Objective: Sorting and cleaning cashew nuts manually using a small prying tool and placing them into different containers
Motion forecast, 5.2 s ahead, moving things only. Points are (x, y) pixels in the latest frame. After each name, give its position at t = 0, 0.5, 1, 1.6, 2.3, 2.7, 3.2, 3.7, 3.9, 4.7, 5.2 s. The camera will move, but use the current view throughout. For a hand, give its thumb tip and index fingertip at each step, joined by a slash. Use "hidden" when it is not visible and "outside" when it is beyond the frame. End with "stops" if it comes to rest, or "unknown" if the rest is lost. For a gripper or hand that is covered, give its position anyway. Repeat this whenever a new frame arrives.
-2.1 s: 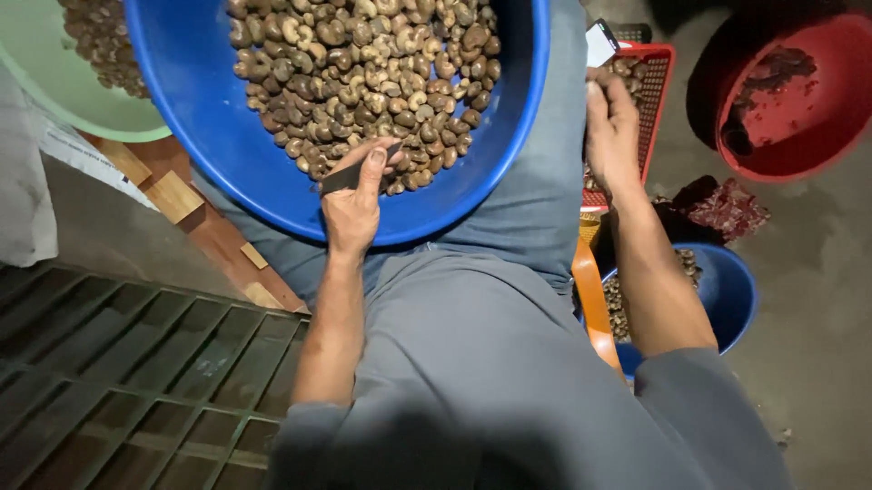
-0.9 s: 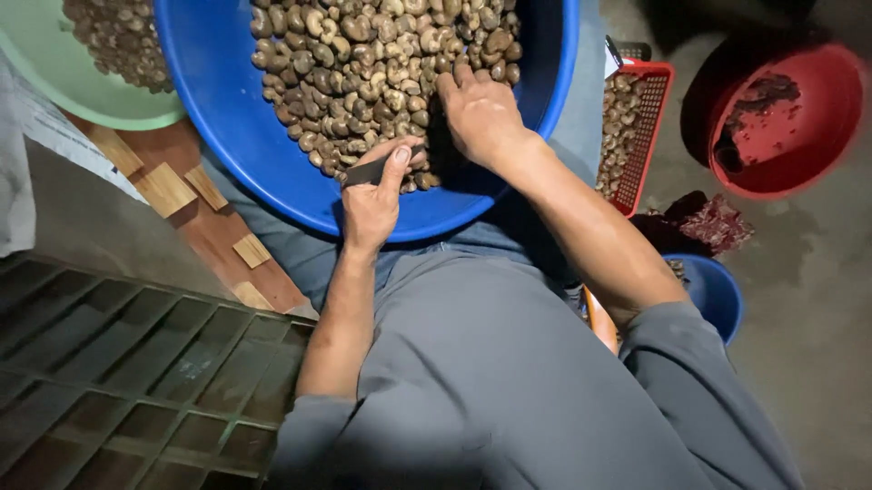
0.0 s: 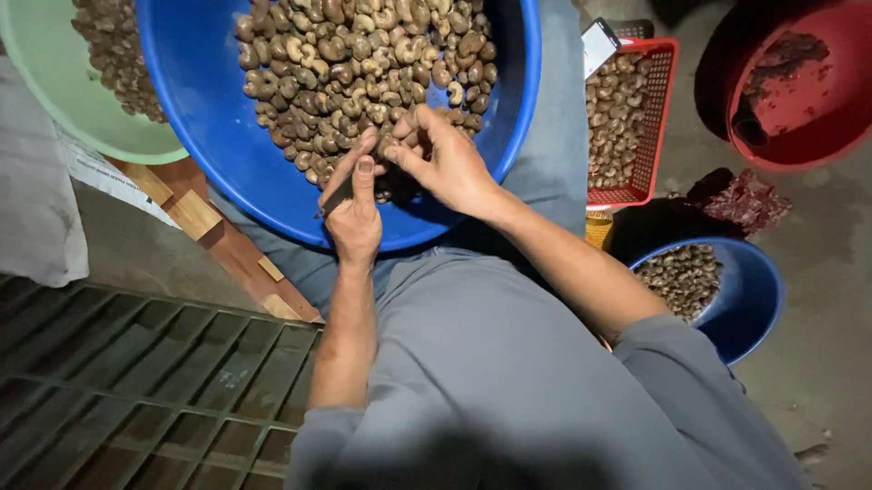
left hand: (364, 160)/(371, 138) (365, 161)/(371, 139) (362, 165)/(370, 141) (364, 168)/(374, 145) (380, 176)/(386, 154) (380, 177)/(387, 156) (375, 174)/(384, 155) (372, 170)/(367, 146) (362, 171)/(373, 148) (363, 170)/(371, 148) (367, 166)/(376, 147)
right hand: (394, 153)/(400, 135) (390, 165)/(392, 146) (394, 157)/(397, 140) (393, 153)/(393, 131) (397, 160)/(394, 131) (392, 164)/(395, 138) (402, 161)/(390, 137) (398, 151)/(383, 128) (399, 149)/(388, 147) (394, 152)/(378, 147) (394, 160)/(387, 149)

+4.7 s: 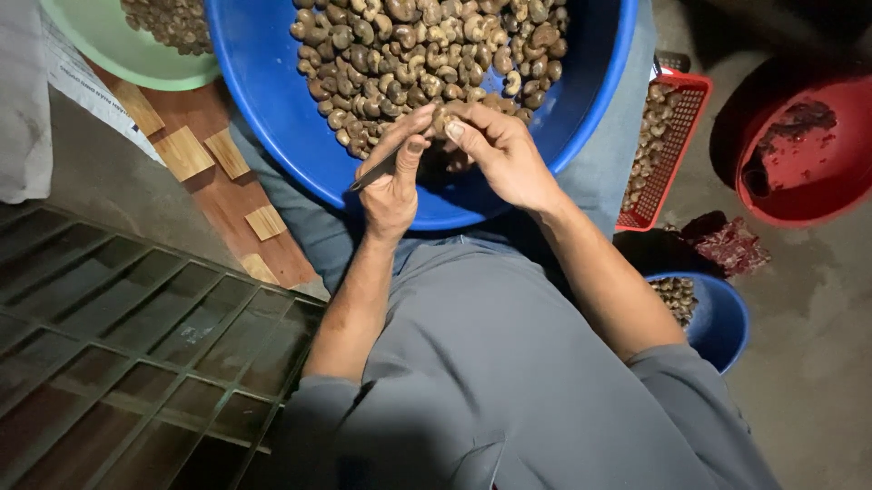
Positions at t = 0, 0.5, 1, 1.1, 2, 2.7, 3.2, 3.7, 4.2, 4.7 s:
brown cashew nut: (446, 122) (445, 120) (440, 120) (446, 122) (447, 120) (448, 116) (447, 124) (450, 117) (458, 109) (459, 111)
right hand: (450, 126)/(432, 117) (448, 134)/(442, 122) (448, 134)/(441, 124) (448, 133)/(441, 121) (454, 133)/(451, 124) (452, 135)/(447, 101) (450, 143)/(454, 120) (455, 136)/(460, 110) (456, 131)/(455, 113) (473, 120)/(459, 104)

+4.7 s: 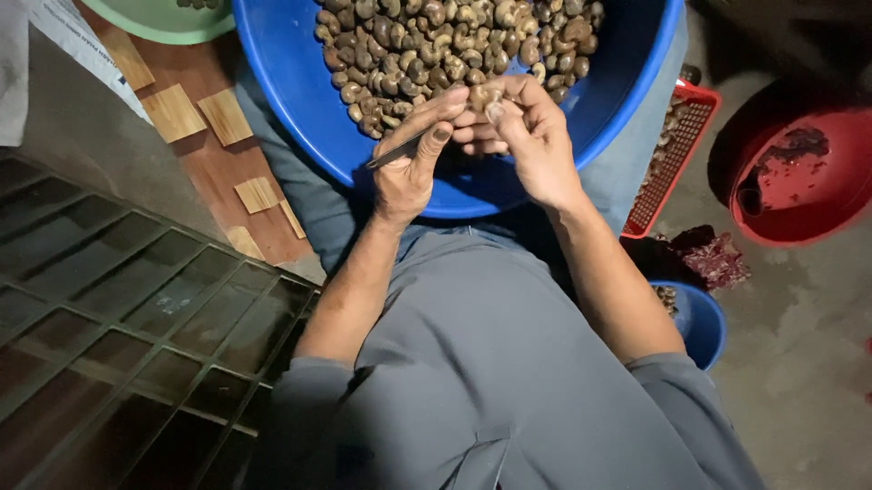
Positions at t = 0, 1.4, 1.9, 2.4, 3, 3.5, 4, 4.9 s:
small dark prying knife: (407, 147) (409, 151) (411, 148) (412, 147) (415, 150) (409, 150) (403, 127) (407, 133)
left hand: (452, 133)/(461, 112) (452, 143)/(463, 116) (452, 135)/(463, 112) (458, 130)/(462, 107) (462, 134)/(470, 113) (456, 133)/(467, 113) (427, 108)/(439, 90) (432, 117)/(436, 98)
right hand: (498, 109)/(484, 91) (502, 98)/(497, 92) (484, 122)/(481, 75) (472, 123)/(472, 79) (469, 128)/(463, 84) (477, 128)/(467, 85) (609, 93)/(614, 55) (646, 294)/(668, 286)

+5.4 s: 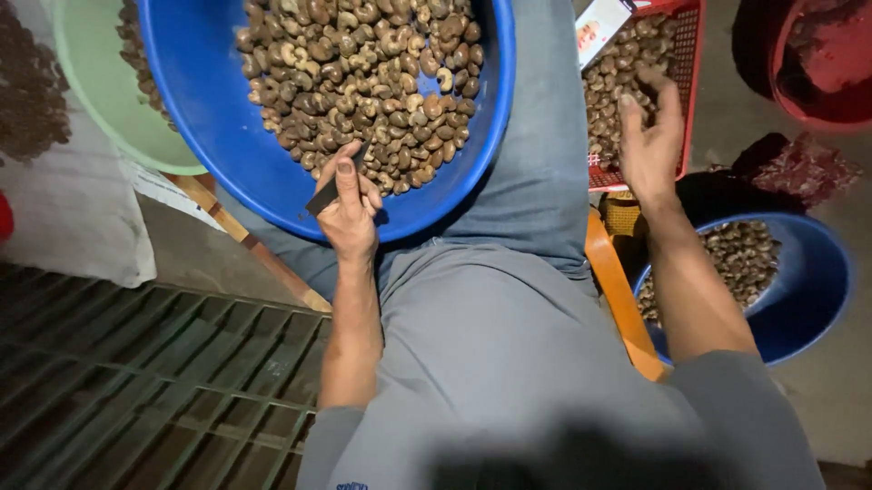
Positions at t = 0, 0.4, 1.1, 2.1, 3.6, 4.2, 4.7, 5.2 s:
small dark prying knife: (334, 186) (338, 183) (344, 172) (355, 174) (331, 174) (335, 174) stops
left hand: (343, 165)/(357, 145) (349, 160)/(362, 140) (338, 154)/(367, 136) (360, 157)/(384, 148) (322, 162)/(343, 139) (329, 162)/(351, 136) (342, 161)/(362, 138) (338, 163)/(361, 139)
right hand: (629, 102)/(641, 73) (621, 117)/(628, 96) (580, 117)/(584, 95) (438, 113)/(432, 98) (376, 146)/(379, 126) (381, 147)/(382, 124) (381, 144)/(380, 119) (379, 144)/(382, 131)

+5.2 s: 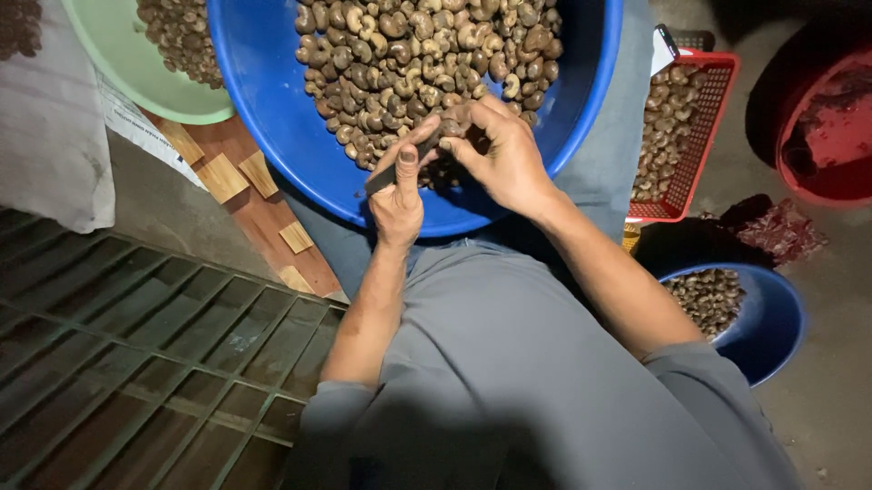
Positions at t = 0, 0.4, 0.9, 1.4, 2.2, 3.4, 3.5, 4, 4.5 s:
small dark prying knife: (401, 163) (400, 171) (395, 163) (399, 168) (397, 169) (415, 158) (414, 157) (423, 160) (427, 156)
left hand: (405, 150)/(430, 128) (419, 151)/(437, 133) (398, 147)/(421, 129) (411, 149)/(433, 128) (410, 148)/(428, 130) (423, 136)/(443, 130) (423, 139)/(442, 133) (432, 147)/(452, 145) (440, 141)/(459, 142)
right hand: (446, 138)/(453, 126) (444, 138)/(453, 130) (445, 141)/(437, 120) (448, 138)/(436, 104) (451, 144)/(449, 128) (676, 126)/(669, 120) (678, 107)/(680, 87) (679, 93)/(691, 35) (676, 68)/(693, 26)

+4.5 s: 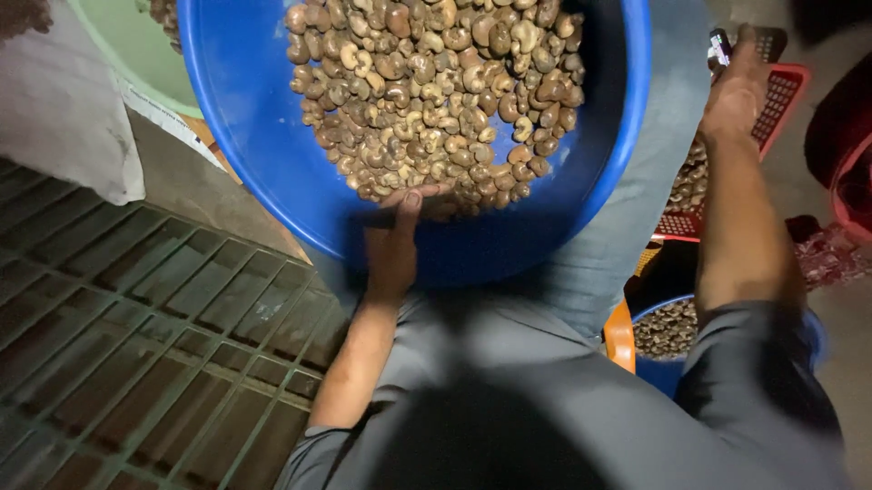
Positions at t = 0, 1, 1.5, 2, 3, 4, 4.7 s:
small dark prying knife: (402, 211) (396, 214) (386, 219) (379, 223) (365, 226) (362, 233) (363, 232)
left hand: (414, 197)/(439, 192) (407, 198)/(429, 191) (389, 211)/(421, 192) (380, 217)/(413, 195) (380, 213)/(393, 189) (375, 222)/(396, 191) (378, 220)/(392, 190)
right hand: (718, 74)/(746, 25) (646, 155)/(625, 155) (531, 173)/(519, 148) (512, 106)/(508, 86) (420, 205)/(413, 190) (420, 207)/(422, 188) (423, 208)/(419, 181)

